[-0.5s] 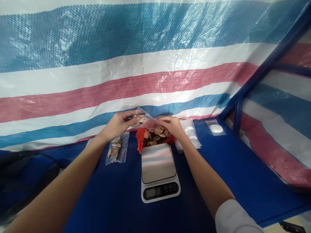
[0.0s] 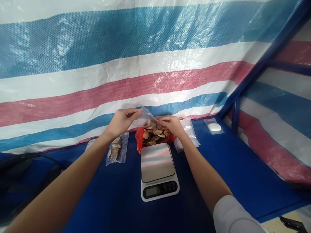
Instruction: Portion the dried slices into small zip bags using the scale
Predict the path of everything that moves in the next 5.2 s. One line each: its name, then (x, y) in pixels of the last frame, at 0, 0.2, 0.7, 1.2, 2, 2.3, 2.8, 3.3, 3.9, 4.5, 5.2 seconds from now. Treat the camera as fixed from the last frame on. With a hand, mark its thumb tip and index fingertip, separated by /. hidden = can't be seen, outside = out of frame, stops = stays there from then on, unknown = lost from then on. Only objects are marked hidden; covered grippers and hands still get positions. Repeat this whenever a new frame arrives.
clear small zip bag: (145, 118) (146, 117) (147, 119) (143, 120) (141, 118) (142, 119) (145, 119) (141, 121) (139, 119) (137, 120) (137, 129)
left hand: (143, 112)/(142, 114) (145, 110)/(144, 111) (143, 116)/(141, 116) (138, 116)/(137, 116) (133, 115)/(133, 117) (134, 114)/(134, 116) (138, 114)/(138, 116) (135, 116)/(135, 118) (132, 116)/(132, 117) (130, 117)/(131, 118) (126, 129)/(126, 128)
right hand: (159, 122)/(155, 122) (160, 121)/(157, 119) (162, 123)/(158, 123) (158, 124)/(156, 126) (157, 124)/(155, 125) (157, 125)/(155, 125) (160, 122)/(159, 122) (156, 124)/(155, 126) (154, 123)/(153, 124) (152, 125)/(152, 125) (153, 122)/(154, 120)

